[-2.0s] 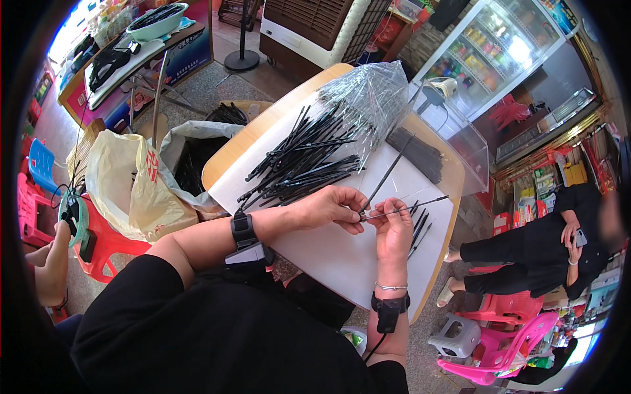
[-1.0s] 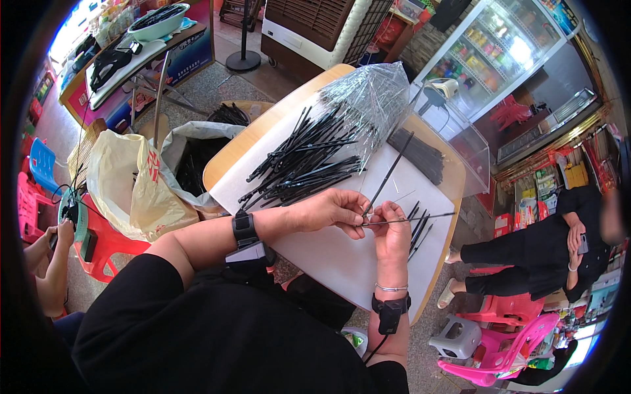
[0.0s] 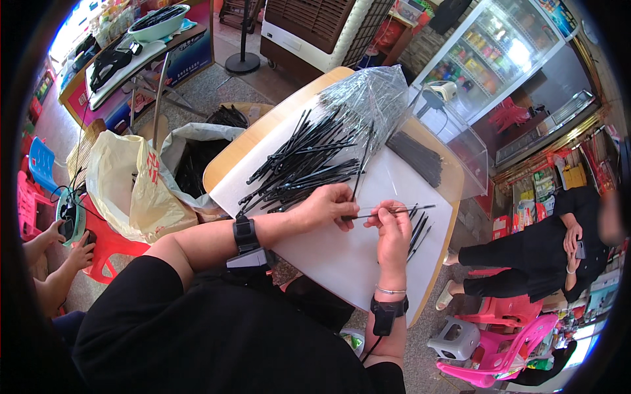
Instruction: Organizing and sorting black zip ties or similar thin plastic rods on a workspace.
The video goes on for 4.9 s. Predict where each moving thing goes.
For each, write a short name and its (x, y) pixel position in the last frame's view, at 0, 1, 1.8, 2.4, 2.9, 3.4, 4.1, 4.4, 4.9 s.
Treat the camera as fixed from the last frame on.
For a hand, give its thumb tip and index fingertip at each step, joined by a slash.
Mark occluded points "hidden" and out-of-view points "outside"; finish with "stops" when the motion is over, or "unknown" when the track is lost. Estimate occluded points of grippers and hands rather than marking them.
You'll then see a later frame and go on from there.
black folding umbrella rib: (355, 195) (362, 196) (362, 197) (360, 200) (408, 230) hidden hidden hidden hidden
black folding umbrella rib: hidden hidden hidden hidden hidden hidden (373, 208) (369, 212) (335, 196)
left hand: (357, 207)/(353, 209) (361, 220)/(360, 219) (363, 219)/(367, 214) (364, 227)/(364, 222) (358, 235)/(363, 228) (307, 182)/(307, 176) (322, 192)/(325, 183) (336, 208)/(333, 203) (318, 206)/(321, 204)
right hand: (382, 210)/(383, 202) (383, 208)/(378, 206) (378, 209)/(375, 203) (379, 210)/(384, 193) (406, 228)/(417, 217) (378, 219)/(386, 210) (393, 206)/(386, 206) (383, 206)/(376, 207) (385, 206)/(380, 206)

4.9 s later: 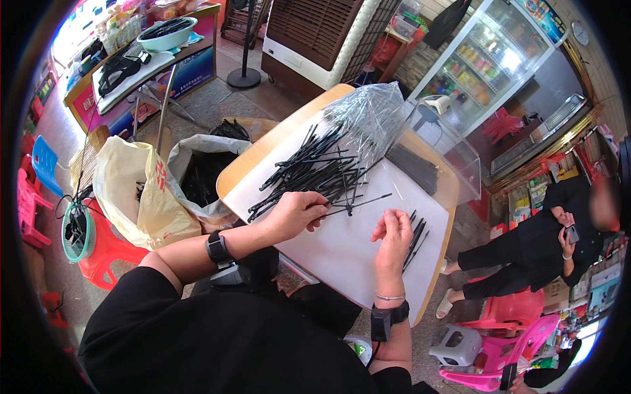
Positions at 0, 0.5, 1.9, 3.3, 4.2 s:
black folding umbrella rib: (340, 202) (343, 175) (360, 184) (353, 179) (361, 191)
left hand: (325, 211)/(327, 210) (334, 193)/(336, 191) (353, 199)/(355, 200) (350, 190)/(353, 189) (354, 204)/(356, 203)
right hand: (386, 211)/(382, 211) (370, 204)/(378, 202) (383, 195)/(383, 194) (371, 208)/(372, 207) (381, 217)/(385, 221)

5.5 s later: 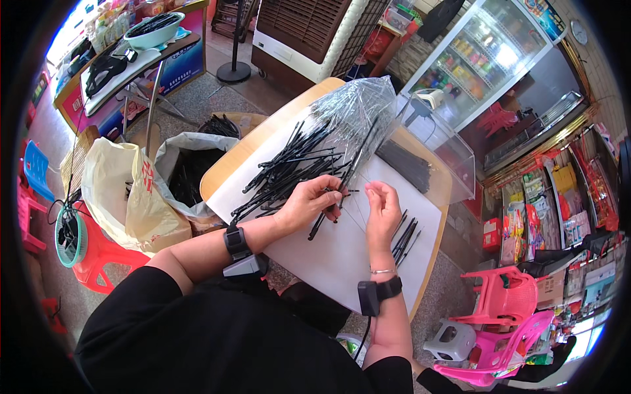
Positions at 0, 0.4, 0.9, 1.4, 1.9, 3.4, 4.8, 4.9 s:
black folding umbrella rib: (344, 180) (347, 179) (348, 180) (355, 193) (349, 192) (357, 207) stops
thin metal wire: (371, 189) (382, 195) (395, 202) (396, 204) (384, 207) (376, 205) stops
left hand: (340, 194)/(344, 194) (340, 193)/(343, 191) (340, 195)/(343, 190) (344, 208)/(349, 205) (344, 206)/(349, 200) (345, 222)/(357, 211) stops
right hand: (372, 191)/(373, 187) (389, 187)/(386, 181) (409, 197)/(408, 193) (392, 202)/(392, 197) (392, 204)/(390, 201) (373, 206)/(372, 201) stops

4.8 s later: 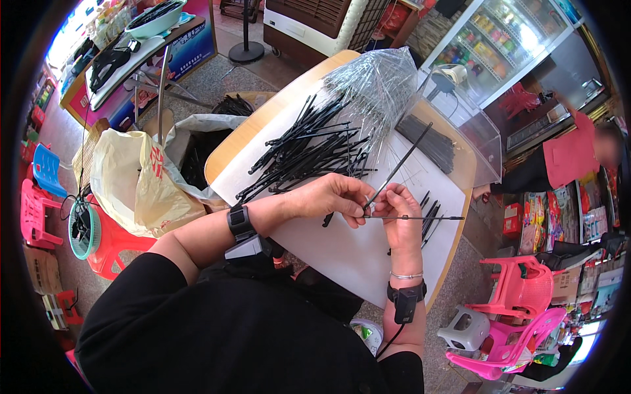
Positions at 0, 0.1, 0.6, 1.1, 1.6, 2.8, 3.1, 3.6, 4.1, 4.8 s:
black folding umbrella rib: (375, 196) (375, 195) (382, 193) (377, 183) (365, 183) (390, 189) (411, 221) (406, 234) stops
black folding umbrella rib: hidden hidden hidden hidden hidden hidden hidden (341, 189) (362, 186) (374, 194)
left hand: (360, 211)/(375, 201) (361, 211)/(375, 202) (358, 193)/(355, 192) (359, 204)/(357, 202) (363, 206)/(362, 201) (367, 213)/(371, 204) (362, 216)/(368, 206) (359, 183)/(358, 182) (358, 184)/(356, 185) (365, 201)/(366, 207)
right hand: (392, 192)/(391, 187) (394, 192)/(392, 187) (386, 196)/(383, 191) (387, 193)/(385, 189) (384, 194)/(380, 194) (388, 191)/(388, 175) (399, 200)/(409, 186) (406, 220)/(412, 214) (360, 222)/(368, 206) (376, 206)/(378, 201)

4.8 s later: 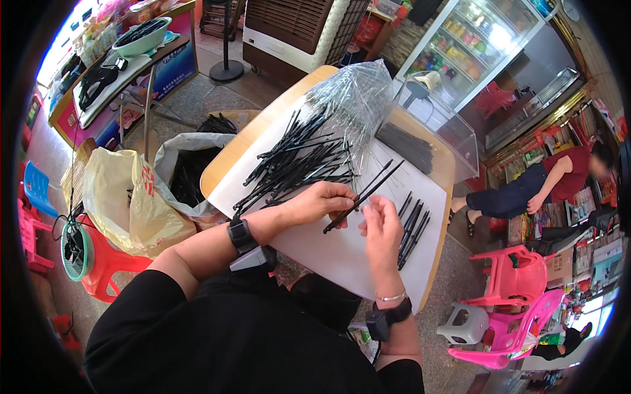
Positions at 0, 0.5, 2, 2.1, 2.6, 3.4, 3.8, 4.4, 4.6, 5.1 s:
black folding umbrella rib: (361, 196) (354, 189) (345, 163) (343, 163) (347, 166) (341, 168) (342, 165) (350, 175) (351, 175) (334, 163)
thin metal wire: hidden hidden hidden hidden (422, 174) (408, 183) (411, 174) (364, 191) (369, 192) (387, 194)
left hand: (353, 203)/(355, 209) (351, 204)/(348, 207) (344, 180)/(348, 176) (344, 179)/(348, 175) (346, 186)/(350, 178) (342, 181)/(345, 178) (344, 183)/(348, 179) (348, 191)/(351, 188) (349, 191)/(351, 188) (336, 172)/(339, 167)
right hand: (364, 207)/(365, 203) (382, 190)/(379, 188) (420, 182)/(414, 178) (419, 184)/(414, 179) (437, 177)/(432, 175) (406, 185)/(404, 179) (412, 179)/(413, 178) (365, 195)/(364, 187) (363, 193)/(367, 190) (375, 191)/(373, 190)

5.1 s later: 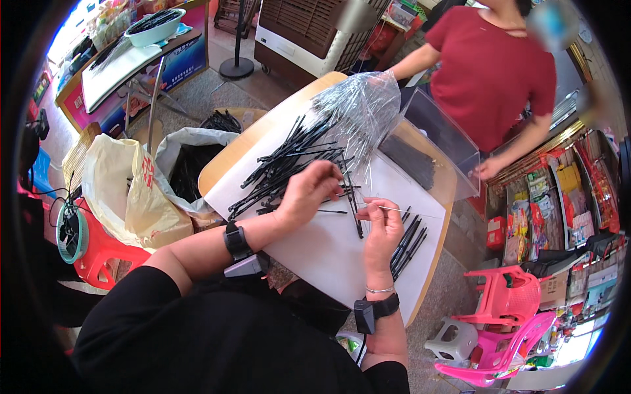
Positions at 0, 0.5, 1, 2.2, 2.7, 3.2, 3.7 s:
black folding umbrella rib: (333, 172) (346, 178) (359, 199) (359, 201) (359, 204) (361, 209) (348, 193)
left hand: (335, 182)/(338, 177) (344, 191)/(349, 187) (350, 215)/(362, 204) (349, 216)/(364, 202) (349, 217)/(364, 205) (349, 221)/(361, 214) (347, 204)/(347, 205)
right hand: (373, 204)/(371, 203) (390, 202)/(389, 201) (378, 204)/(376, 204) (376, 204)/(375, 205) (375, 205)/(374, 205) (374, 205)/(372, 206) (370, 212)/(368, 205)

